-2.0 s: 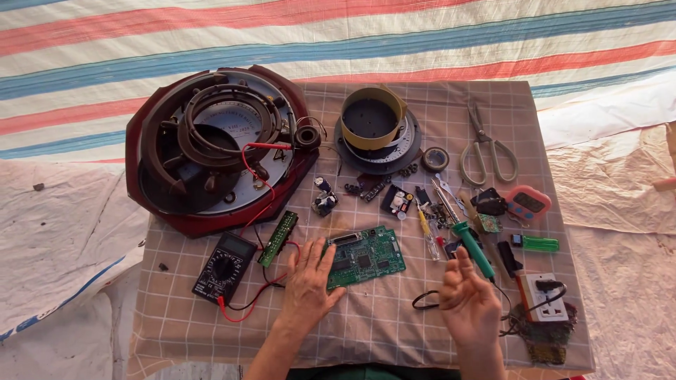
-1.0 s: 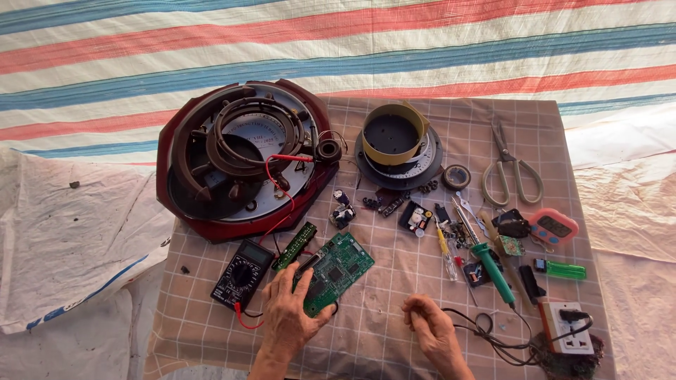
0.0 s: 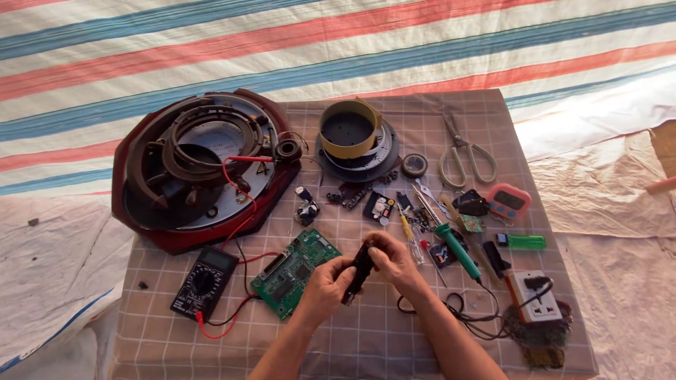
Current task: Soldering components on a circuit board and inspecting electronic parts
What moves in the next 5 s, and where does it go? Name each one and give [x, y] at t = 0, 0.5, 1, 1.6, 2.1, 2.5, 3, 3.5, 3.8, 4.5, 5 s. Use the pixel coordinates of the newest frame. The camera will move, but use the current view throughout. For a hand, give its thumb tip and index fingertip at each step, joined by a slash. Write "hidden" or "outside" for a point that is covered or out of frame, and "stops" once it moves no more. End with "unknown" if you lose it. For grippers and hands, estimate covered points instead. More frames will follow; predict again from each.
narrow green circuit board: [358, 272] [362, 255] [366, 251] [364, 250] [364, 250] [364, 255] [368, 259] [366, 266] [364, 264] [361, 258] [369, 271]
left hand: [355, 266]/[364, 266] [354, 244]/[367, 254] [361, 260]/[364, 244] [363, 256]/[366, 246] [353, 253]/[364, 247] [352, 254]/[365, 246] [357, 261]/[367, 249] [353, 271]/[369, 265] [351, 282]/[355, 263] [353, 278]/[349, 262] [348, 276]/[349, 262]
right hand: [370, 250]/[362, 241] [378, 240]/[376, 225] [376, 240]/[377, 227] [381, 239]/[376, 225] [380, 247]/[372, 222] [387, 244]/[368, 228] [386, 249]/[373, 233] [383, 247]/[372, 241] [381, 246]/[370, 240] [375, 261]/[362, 236] [389, 272]/[370, 243]

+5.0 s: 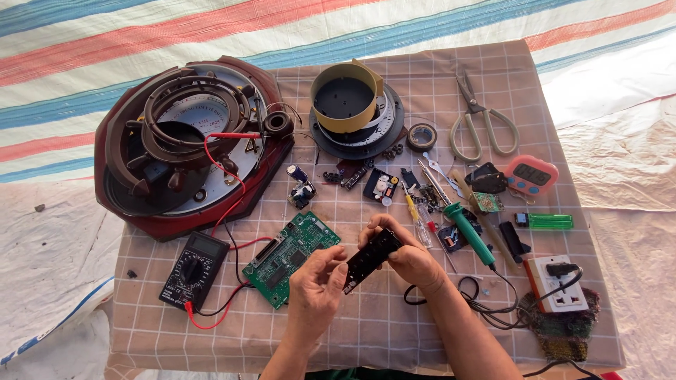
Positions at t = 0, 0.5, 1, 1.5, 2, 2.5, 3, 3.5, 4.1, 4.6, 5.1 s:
narrow green circuit board: [370, 260] [372, 268] [366, 261] [363, 254] [360, 268] [372, 264] [367, 268] [365, 278] [355, 243] stops
left hand: [346, 267]/[347, 251] [344, 268]/[362, 258] [346, 270]/[358, 250] [350, 280]/[359, 257] [351, 269]/[357, 275] [346, 265]/[365, 256] [366, 269]/[368, 252] [351, 256]/[348, 241] [324, 249]/[328, 237] [334, 250]/[337, 246] [335, 251]/[338, 247]
right hand: [392, 261]/[371, 229] [395, 266]/[369, 239] [379, 247]/[360, 221] [377, 244]/[361, 225] [367, 263]/[355, 255] [369, 257]/[364, 235] [375, 242]/[359, 235] [358, 263]/[347, 252] [371, 241]/[367, 231] [369, 242]/[362, 233] [367, 245]/[361, 241]

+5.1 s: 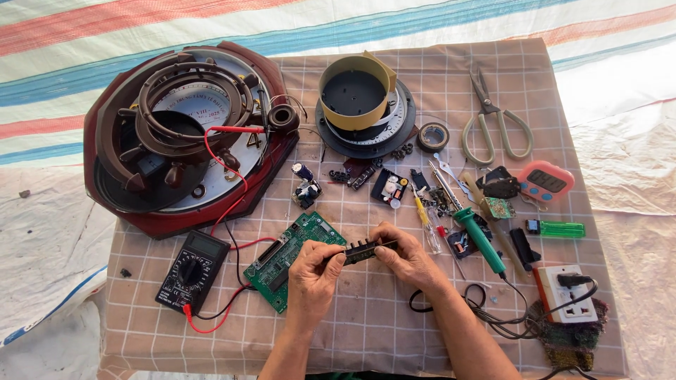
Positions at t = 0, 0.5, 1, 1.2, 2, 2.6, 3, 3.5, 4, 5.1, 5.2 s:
narrow green circuit board: [364, 252] [363, 265] [365, 263] [364, 262] [356, 256] [352, 246] [362, 253] [365, 256] [365, 257] [369, 242] [367, 237]
left hand: [342, 256]/[345, 251] [356, 271]/[354, 255] [347, 264]/[346, 264] [348, 262]/[346, 263] [351, 278]/[341, 243] [341, 224]/[356, 220] [353, 234]/[365, 220] [362, 242]/[370, 224] [360, 246]/[374, 234] [371, 240]/[378, 225] [363, 236]/[371, 221]
right hand: [376, 250]/[369, 245] [380, 247]/[371, 251] [379, 246]/[371, 250] [378, 245]/[371, 249] [392, 240]/[379, 243] [378, 244]/[379, 246] [372, 239]/[376, 241] [375, 240]/[372, 244] [377, 242]/[374, 237] [385, 227]/[377, 226] [388, 224]/[378, 220]

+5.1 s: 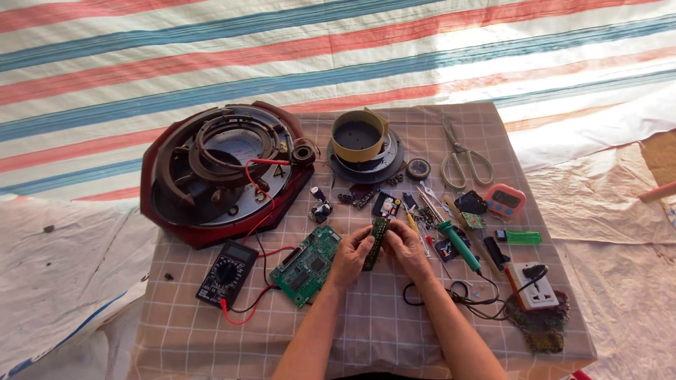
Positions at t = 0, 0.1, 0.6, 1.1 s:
narrow green circuit board: [375, 244] [373, 240] [296, 223] [328, 206]
left hand: [377, 237]/[381, 228] [371, 234]/[376, 225] [293, 221]/[289, 211] [363, 150]/[356, 129]

